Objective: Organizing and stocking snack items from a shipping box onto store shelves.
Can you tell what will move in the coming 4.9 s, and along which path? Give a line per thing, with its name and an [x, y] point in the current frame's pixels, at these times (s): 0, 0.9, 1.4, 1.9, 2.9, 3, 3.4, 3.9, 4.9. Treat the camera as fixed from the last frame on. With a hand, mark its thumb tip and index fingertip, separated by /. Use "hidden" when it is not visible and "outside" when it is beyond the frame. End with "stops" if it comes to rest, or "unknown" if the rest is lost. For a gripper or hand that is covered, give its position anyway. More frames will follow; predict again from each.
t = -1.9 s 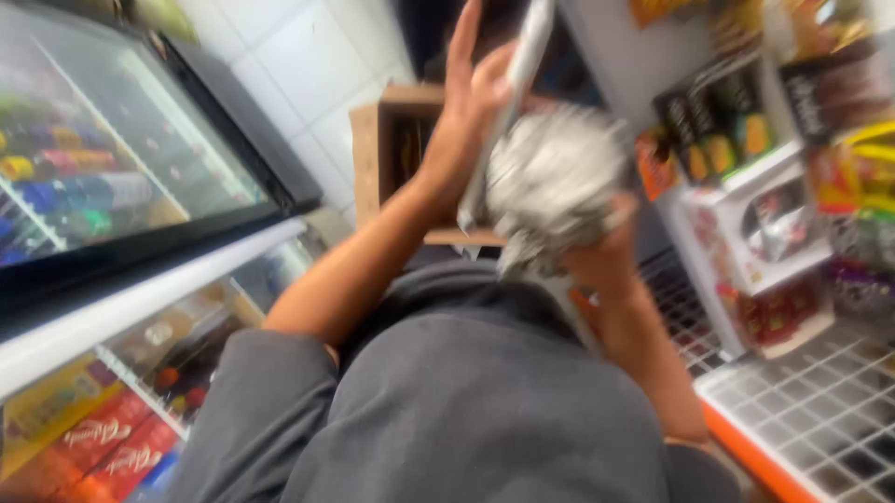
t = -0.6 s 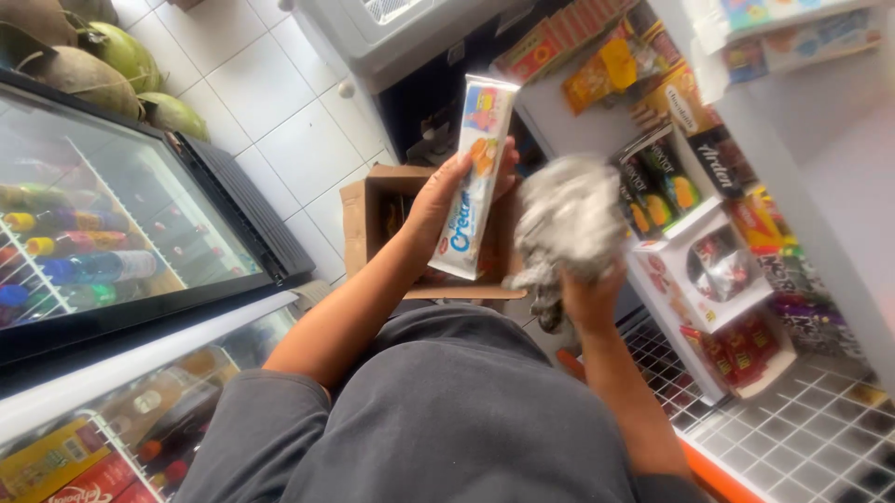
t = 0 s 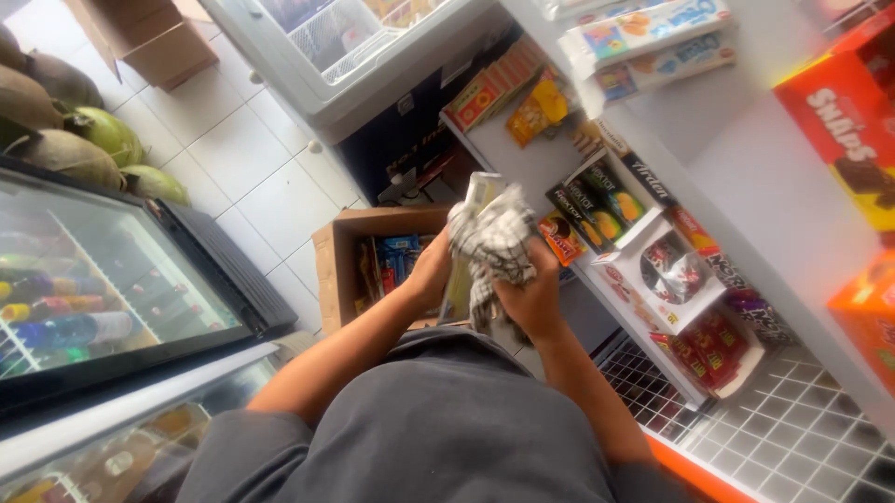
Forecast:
checkered cleaning cloth: [494, 251] [571, 271] [660, 310] [680, 361] [562, 357] [565, 363] [560, 348] [564, 335] [615, 425]
Kelapa Cream display box: hidden hidden hidden hidden hidden hidden [573, 288] [573, 288] [549, 403]
white Cream biscuit packet: [466, 245] [547, 179] hidden hidden hidden hidden hidden hidden hidden
left hand: [448, 215]/[480, 212] [550, 218]/[553, 177] unknown
right hand: [486, 264]/[492, 242] [548, 277]/[563, 254] [650, 303]/[660, 289] [663, 352]/[686, 342] [560, 325]/[566, 322] [567, 328]/[580, 328] [565, 326]/[576, 332] [575, 313]/[575, 315] [602, 414]/[600, 400]

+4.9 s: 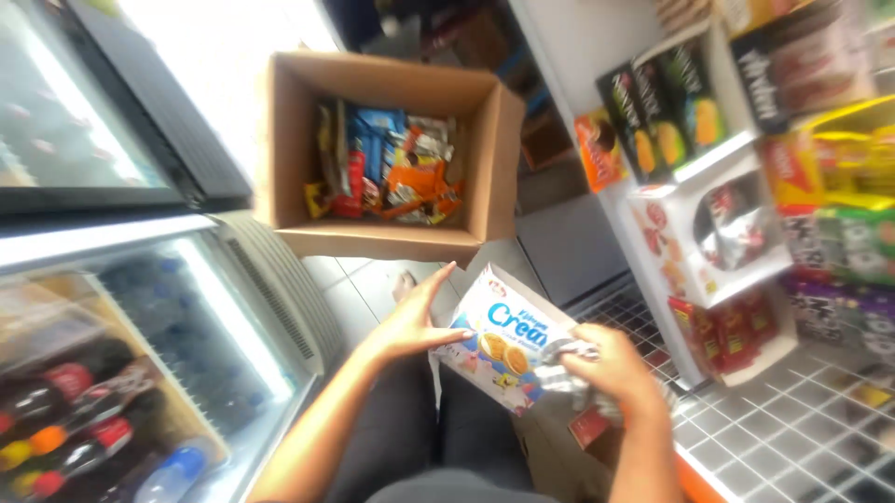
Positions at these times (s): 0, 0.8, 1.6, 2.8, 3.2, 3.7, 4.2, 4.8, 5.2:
checkered cleaning cloth: [576, 374] [576, 82] [604, 140] [571, 224] [745, 45] outside [625, 174] [873, 66] [471, 145]
Kelapa Cream display box: [506, 338] [492, 142] outside [555, 67] [519, 3] outside outside outside outside
left hand: [466, 329]/[448, 258] [469, 203]/[455, 124] outside [418, 19]/[485, 54] [437, 16]/[458, 15] outside/[498, 34] outside [359, 19]/outside [274, 1]/outside
right hand: [565, 360]/[567, 344] [531, 132]/[557, 77] [649, 109]/[646, 112] [606, 135]/[605, 113] [750, 37]/[803, 7] [566, 58]/outside [657, 203]/[670, 159] [880, 184]/[890, 115] [441, 203]/[441, 167]

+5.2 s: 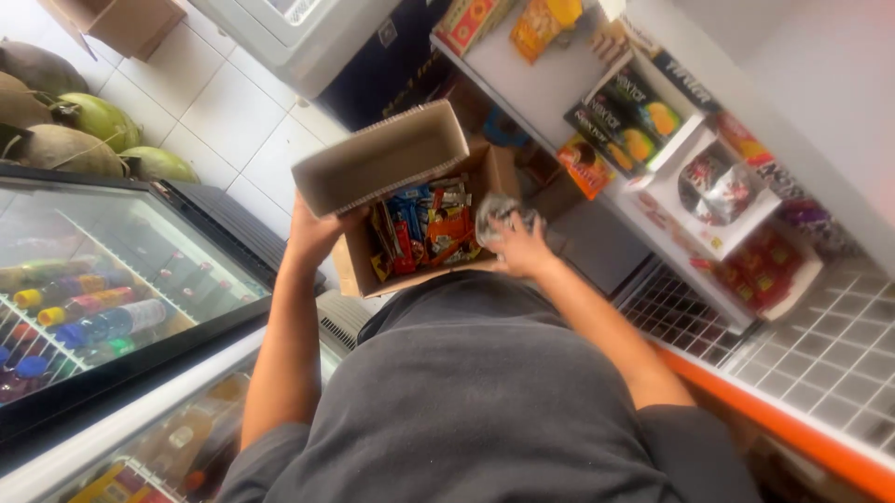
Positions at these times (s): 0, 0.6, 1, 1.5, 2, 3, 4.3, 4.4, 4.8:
checkered cleaning cloth: [501, 219] [571, 257] stops
Kelapa Cream display box: [380, 158] [458, 162] [464, 156] [510, 165] [554, 210] [559, 243] [539, 217] [542, 219] [552, 228]
white Cream biscuit packet: hidden outside outside outside [636, 143] [539, 181] [515, 145] [519, 146] [532, 154]
white Cream biscuit packet: hidden outside outside outside hidden hidden hidden [830, 93] [628, 151]
left hand: [360, 205]/[326, 166] [431, 205]/[410, 159] [442, 207]/[425, 169] [460, 216]/[448, 159] [480, 233]/[494, 169] [494, 261]/[499, 202] [480, 242]/[487, 188] [483, 244]/[490, 189] [491, 249]/[499, 191]
right hand: [494, 268]/[484, 241] [723, 3]/outside outside outside [759, 95]/[689, 111] [552, 174]/[556, 150] unknown

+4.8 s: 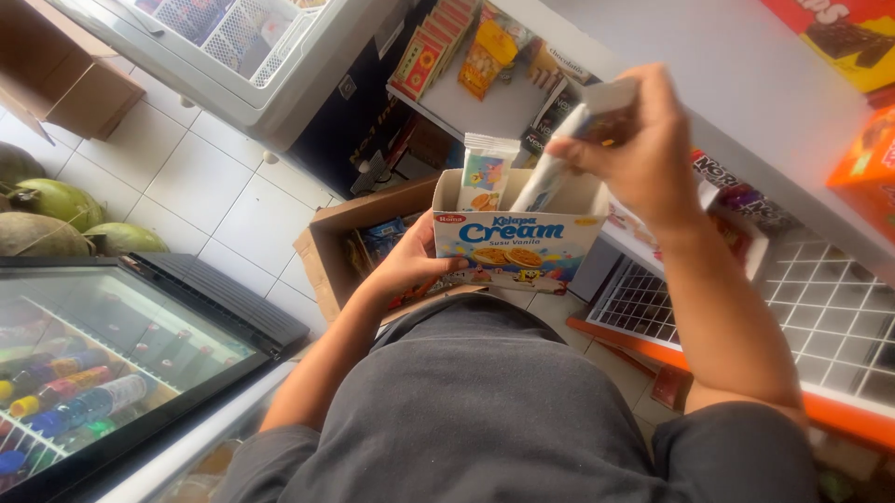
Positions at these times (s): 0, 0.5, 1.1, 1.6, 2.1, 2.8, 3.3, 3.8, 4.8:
Kelapa Cream display box: [517, 238] [515, 247] [511, 236] [482, 216] [498, 222] [501, 236] [481, 229] [493, 231] [505, 244]
white Cream biscuit packet: outside outside outside outside [693, 19] [570, 165] [529, 157] [536, 159] [551, 173]
white Cream biscuit packet: [485, 172] [493, 166] [461, 178] [426, 166] [439, 170] [444, 175] [423, 174] [430, 175] [438, 184]
white Cream biscuit packet: [562, 154] [547, 168] [512, 179] [475, 156] [492, 164] [500, 174] [476, 167] [484, 166] [511, 172]
white Cream biscuit packet: hidden hidden outside outside outside outside outside outside [478, 187]
left hand: [463, 266]/[463, 211] [464, 264]/[468, 217] [463, 264]/[466, 221] [447, 255]/[443, 213] [450, 260]/[445, 211] [451, 264]/[452, 213] [439, 262]/[436, 214] [440, 263]/[433, 203] [457, 277]/[455, 225]
right hand: [557, 139]/[600, 102] [542, 168]/[553, 161] unknown

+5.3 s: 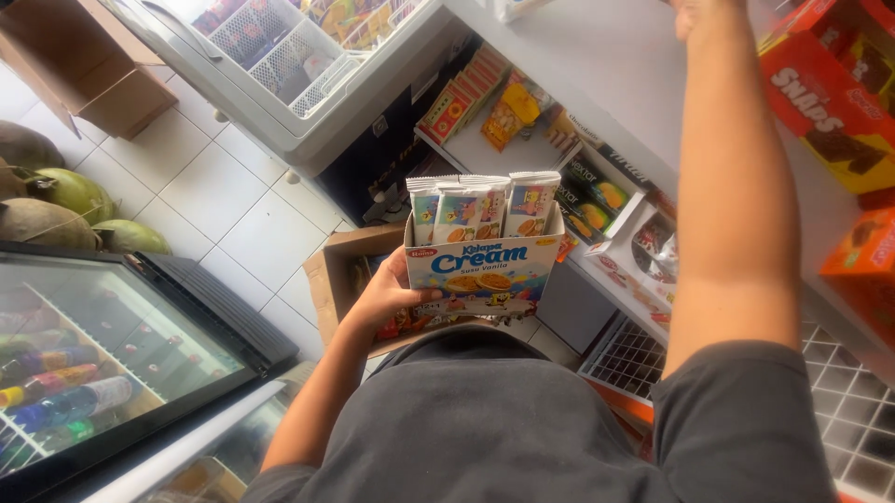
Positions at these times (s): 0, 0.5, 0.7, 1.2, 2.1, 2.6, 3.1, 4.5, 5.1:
Kelapa Cream display box: [484, 270] [496, 273] [498, 277] [504, 290] [507, 296] [538, 163] outside hidden hidden
white Cream biscuit packet: [530, 204] [548, 212] [561, 228] [575, 224] [625, 149] [672, 81] hidden hidden hidden
white Cream biscuit packet: [422, 210] [434, 205] [443, 208] [455, 215] [462, 220] [482, 29] hidden hidden hidden
white Cream biscuit packet: [492, 204] [508, 207] [510, 195] hidden hidden hidden hidden hidden hidden
white Cream biscuit packet: [457, 214] [470, 214] [478, 220] [489, 228] [495, 234] [543, 57] hidden hidden hidden
white Cream biscuit packet: [580, 53] [626, 115] [575, 186] [539, 238] [540, 246] [615, 75] hidden hidden hidden
left hand: [436, 295]/[437, 248] [442, 296]/[445, 246] [444, 301]/[450, 251] [448, 307]/[460, 258] [453, 311]/[467, 260] [460, 191]/[473, 130] outside [494, 84]/[500, 59] [342, 249]/[342, 232]

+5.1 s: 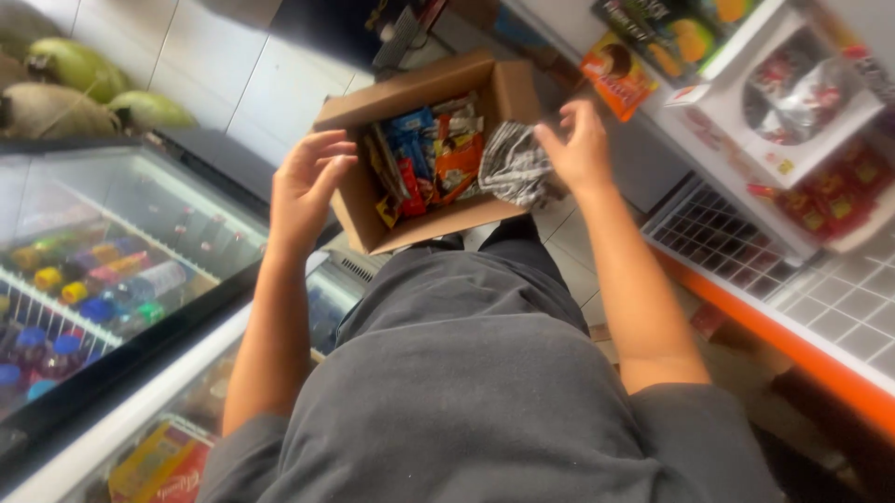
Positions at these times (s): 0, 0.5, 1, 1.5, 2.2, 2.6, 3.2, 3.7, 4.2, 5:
checkered cleaning cloth: [516, 165] [568, 193] [454, 207] [656, 244] [586, 194] [586, 173] [575, 159] [653, 285] [535, 320] [479, 196]
long white display carton: hidden hidden hidden hidden [582, 106] [582, 106] [581, 112] [584, 216] [434, 253] [377, 173]
left hand: [341, 160]/[338, 135] [374, 179]/[373, 159] [455, 210]/[471, 203] [528, 258]/[538, 239] [513, 259]/[506, 245] [473, 250]/[458, 232] [468, 254]/[452, 238] [476, 244]/[445, 207] [429, 225]/[480, 208] [393, 177]/[427, 150]
right hand: [533, 147]/[561, 111] [566, 205]/[577, 174] [437, 251]/[469, 192] [638, 259]/[664, 229] [584, 207]/[599, 175] [568, 178]/[587, 141] [580, 166]/[583, 150] [649, 295]/[647, 259] [546, 335]/[516, 311] [478, 229]/[453, 216]

